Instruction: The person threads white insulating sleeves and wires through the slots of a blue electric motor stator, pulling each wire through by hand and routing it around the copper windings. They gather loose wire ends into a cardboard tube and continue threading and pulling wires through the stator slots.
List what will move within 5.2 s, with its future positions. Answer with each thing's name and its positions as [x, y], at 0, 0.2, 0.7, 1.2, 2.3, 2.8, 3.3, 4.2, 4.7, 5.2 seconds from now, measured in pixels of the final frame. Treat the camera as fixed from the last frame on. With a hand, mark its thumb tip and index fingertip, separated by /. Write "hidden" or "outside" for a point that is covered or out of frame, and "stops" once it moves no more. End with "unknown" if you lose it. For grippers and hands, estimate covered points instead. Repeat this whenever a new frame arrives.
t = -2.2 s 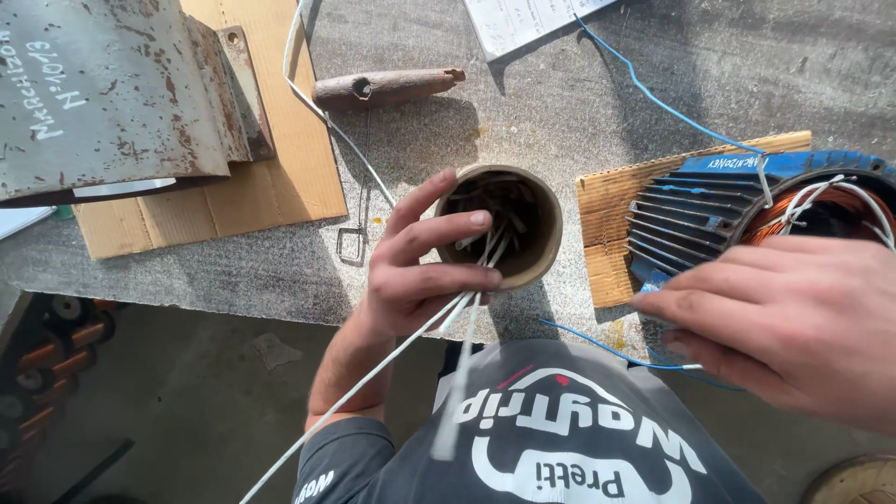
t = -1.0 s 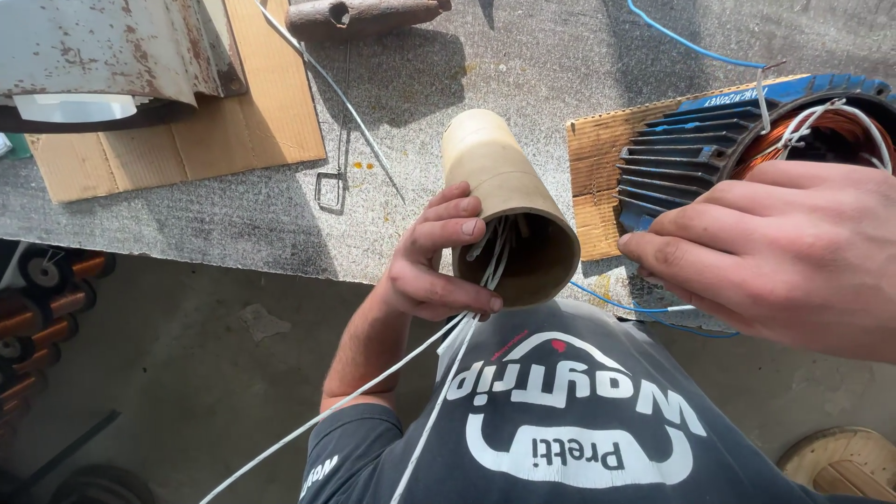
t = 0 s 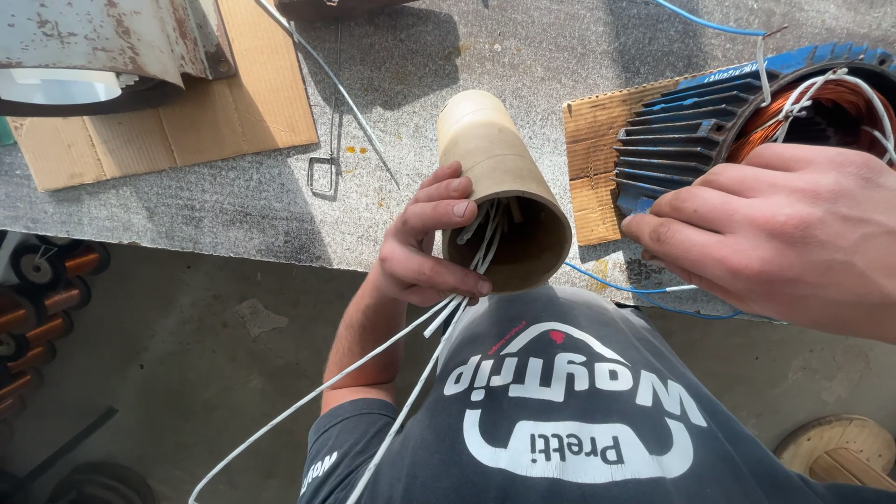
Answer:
cardboard tube: [496, 189] [501, 190] [498, 189] [486, 171] [413, 126] [378, 161] [459, 185] [496, 144] [523, 151] [523, 132]
bunch of white insulating sleeves: [482, 246] [485, 247] [481, 247] [489, 259] [397, 171] [314, 250] [346, 277] [351, 216] [379, 208] [405, 198]
left hand: [481, 300]/[486, 290] [480, 302]/[486, 291] [481, 301]/[486, 288] [492, 285]/[504, 278] [399, 219]/[389, 191] [353, 226]/[290, 196] [363, 260]/[351, 227] [355, 176]/[371, 140] [368, 181]/[390, 152] [377, 180]/[398, 152]
right hand: [685, 258]/[640, 222] [682, 259]/[643, 220] [699, 261]/[635, 218] [573, 227]/[593, 222] [617, 196]/[581, 161] [547, 350]/[524, 336] [517, 154]/[546, 88] [564, 149]/[621, 89] [640, 135]/[661, 93] [660, 106]/[652, 89]

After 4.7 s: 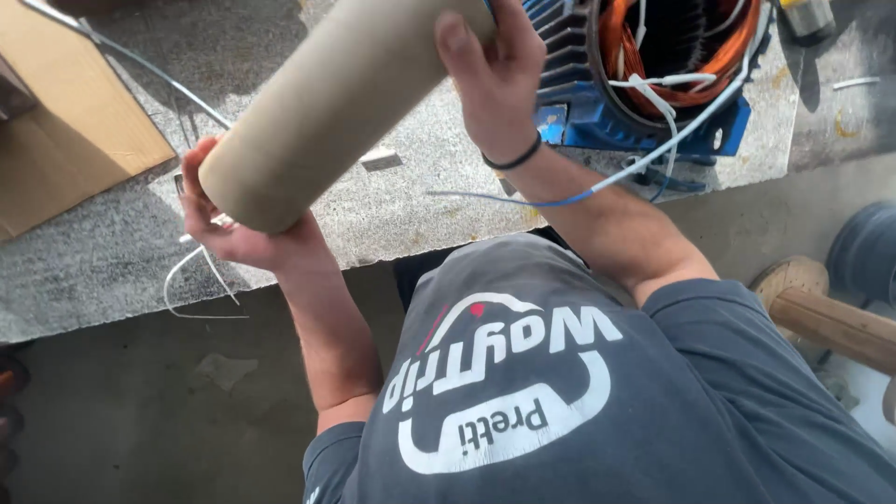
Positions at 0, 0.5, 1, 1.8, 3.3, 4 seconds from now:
cardboard tube: [343, 105] [336, 84] [316, 96] [376, 32] [276, 196] hidden
bunch of white insulating sleeves: [213, 228] [237, 206] [218, 180] [261, 184] [286, 192] hidden
left hand: [183, 201]/[193, 158] [189, 197]/[200, 155] [170, 216]/[188, 147] [221, 240]/[216, 170] [259, 234]/[258, 194] [259, 236]/[274, 200]
right hand: [455, 44]/outside [469, 6]/outside outside outside [305, 189]/[281, 159] [305, 197]/[280, 201]

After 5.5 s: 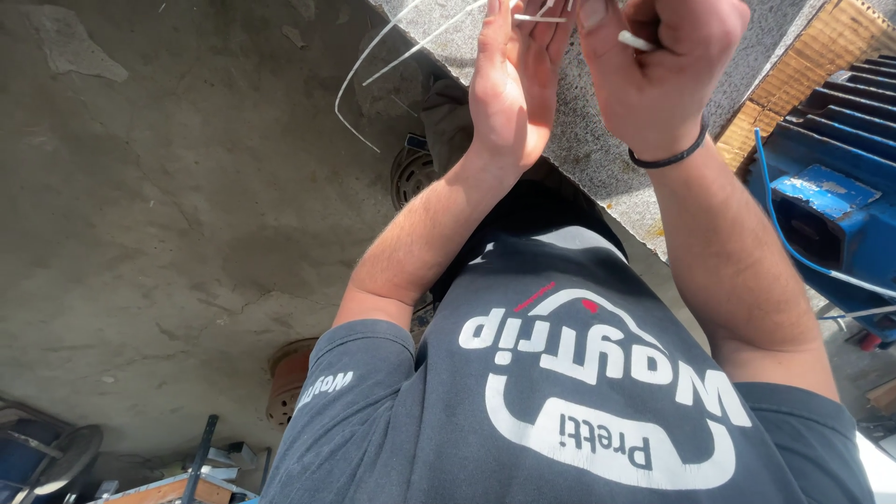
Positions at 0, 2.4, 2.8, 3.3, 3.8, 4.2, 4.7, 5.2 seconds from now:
blue lead wire with white sleeving: [826, 272] [826, 272] [826, 272] [826, 272] [826, 272] [826, 272] [826, 272] [821, 342]
short white sleeve: [634, 41] hidden [620, 105] [601, 119] [585, 184] [579, 215] [589, 189] [602, 157]
right hand: [593, 5]/[612, 25] outside/[665, 7] [615, 106]/[623, 72] [611, 144]/[625, 115] [589, 187]/[609, 160] [562, 196]/[566, 183] [624, 270]/[645, 221] [612, 195]/[622, 161]

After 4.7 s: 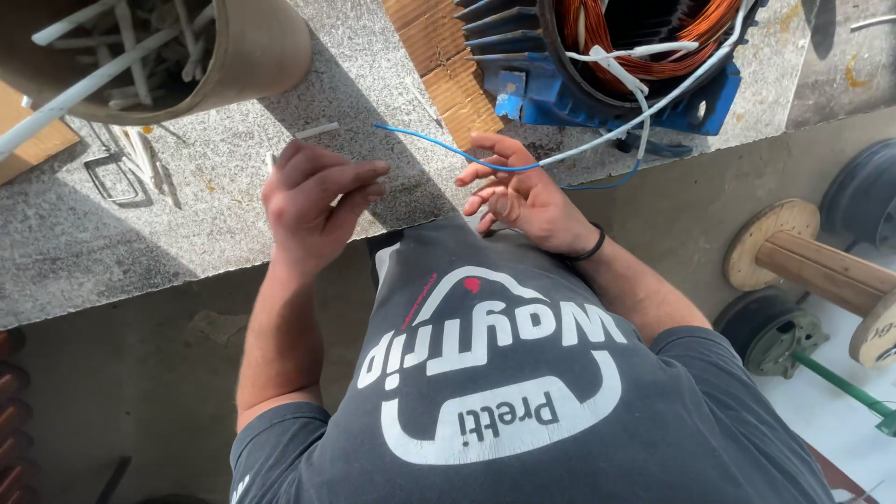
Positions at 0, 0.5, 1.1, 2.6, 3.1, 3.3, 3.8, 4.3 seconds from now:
blue lead wire with white sleeving: [538, 165] [526, 180] [512, 201] [513, 196] [570, 175] [601, 155] [611, 141] [597, 140]
short white sleeve: [381, 191] [349, 174] [367, 205] [456, 226] [512, 201] [534, 185] [536, 177] [531, 177]
left hand: [377, 178]/[372, 162] [353, 178]/[347, 159] [370, 210]/[365, 186] [456, 235]/[466, 176] [507, 208]/[525, 137] [515, 198]/[534, 129] [524, 190]/[541, 130] [528, 186]/[517, 179]
right hand: [487, 200]/[471, 148] [413, 169]/[390, 144] [429, 189]/[411, 179] [500, 208]/[491, 198] [571, 174]/[558, 149] [565, 175]/[549, 159] [552, 177]/[548, 159] [551, 179]/[554, 155]

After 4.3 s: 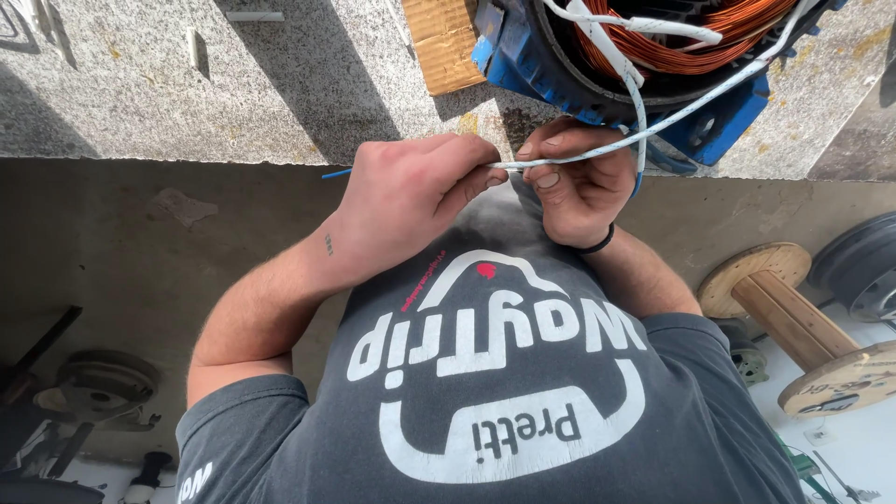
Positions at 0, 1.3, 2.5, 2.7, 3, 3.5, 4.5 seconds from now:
blue lead wire with white sleeving: [539, 162] [543, 177] [544, 180] [553, 171] [550, 157] [589, 151] [624, 138]
short white sleeve: [510, 165] [503, 177] [533, 185] [540, 177] [524, 173] [552, 175] [585, 164]
left hand: [498, 178]/[486, 166] [481, 187]/[475, 135] [446, 232]/[442, 218] [445, 226]/[448, 211] [515, 217]/[514, 193] [534, 204]/[487, 225] [558, 196]/[515, 200]
right hand: [538, 173]/[551, 144] [531, 182]/[544, 164] [593, 168]/[551, 164] [631, 144]/[582, 141] [556, 163]/[523, 151] [668, 102]/[613, 113] [739, 68]/[676, 77]

